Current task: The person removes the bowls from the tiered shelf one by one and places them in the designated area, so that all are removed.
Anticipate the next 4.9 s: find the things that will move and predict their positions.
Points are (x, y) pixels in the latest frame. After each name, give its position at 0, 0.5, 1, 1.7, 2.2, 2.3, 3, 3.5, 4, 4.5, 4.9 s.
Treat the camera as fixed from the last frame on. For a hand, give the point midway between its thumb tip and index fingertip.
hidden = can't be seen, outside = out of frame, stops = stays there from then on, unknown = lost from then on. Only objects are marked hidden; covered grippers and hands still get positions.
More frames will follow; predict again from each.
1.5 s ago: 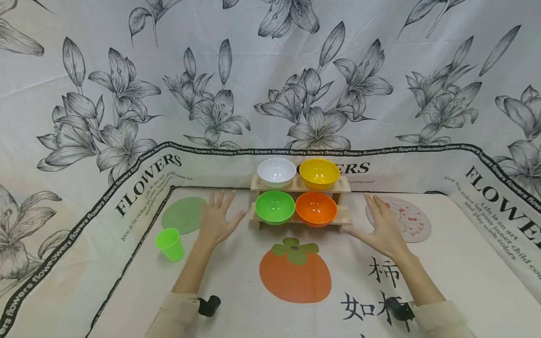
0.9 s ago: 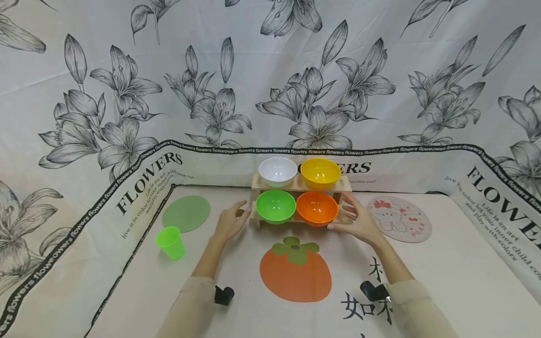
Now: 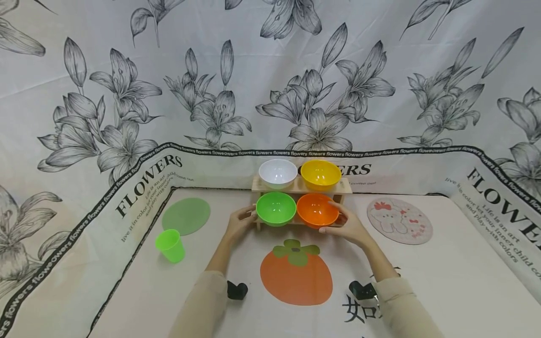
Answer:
orange bowl: (318, 210) (320, 212) (325, 222) (316, 240) (295, 250) (291, 251) (269, 254) (263, 255) stops
right hand: (332, 213) (335, 214) (341, 223) (331, 240) (312, 250) (308, 251) (287, 254) (282, 255) (281, 256) (301, 225) (303, 210)

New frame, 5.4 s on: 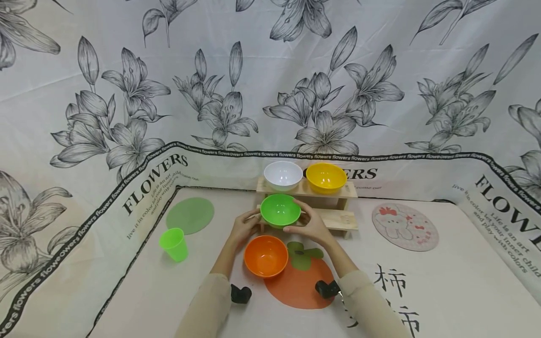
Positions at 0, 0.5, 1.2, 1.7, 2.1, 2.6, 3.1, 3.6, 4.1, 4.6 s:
green bowl: (281, 211) (281, 211) (285, 214) (295, 221) (305, 229) (309, 242) (311, 252) (311, 256) stops
right hand: (298, 212) (296, 213) (301, 216) (311, 224) (321, 231) (326, 242) (327, 252) (328, 257) (327, 258) (335, 241)

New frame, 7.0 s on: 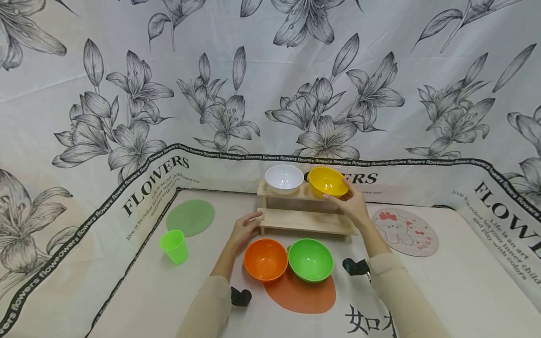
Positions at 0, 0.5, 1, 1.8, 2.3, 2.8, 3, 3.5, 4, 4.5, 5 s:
yellow bowl: (328, 184) (331, 191) (336, 204) (342, 225) (349, 237) (354, 247) (355, 249) (355, 257) stops
right hand: (343, 186) (346, 193) (351, 206) (357, 228) (364, 240) (369, 249) (370, 251) (371, 257) (371, 260) (371, 261) (369, 242)

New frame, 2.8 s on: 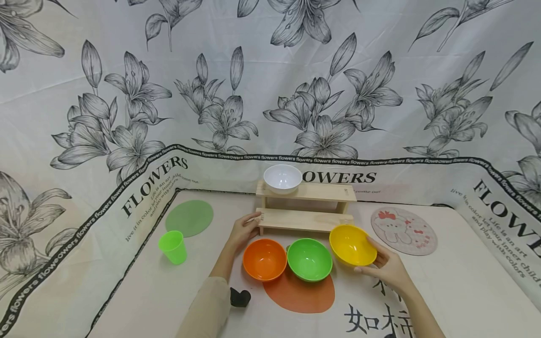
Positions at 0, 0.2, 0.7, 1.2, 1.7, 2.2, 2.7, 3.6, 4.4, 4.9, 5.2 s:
yellow bowl: (353, 246) (353, 249) (354, 256) stops
right hand: (368, 249) (368, 250) (370, 256) (370, 259) (369, 260) (367, 241) (348, 210) (311, 183) (301, 183) (304, 184) (306, 187)

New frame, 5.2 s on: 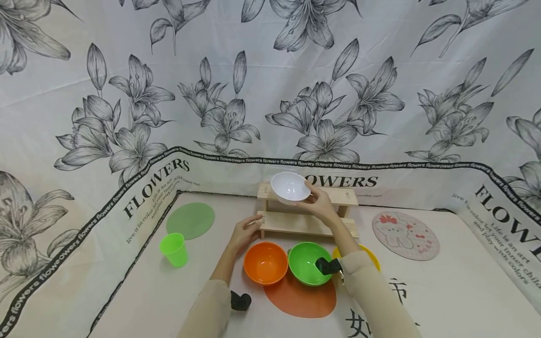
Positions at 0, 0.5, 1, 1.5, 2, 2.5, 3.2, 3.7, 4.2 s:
white bowl: (290, 188) (296, 195) (306, 205) (317, 213) (335, 223) (364, 231) (393, 245) (406, 256) (405, 266)
right hand: (307, 190) (314, 198) (325, 207) (335, 217) (353, 226) (383, 236) (413, 251) (426, 263) (426, 270)

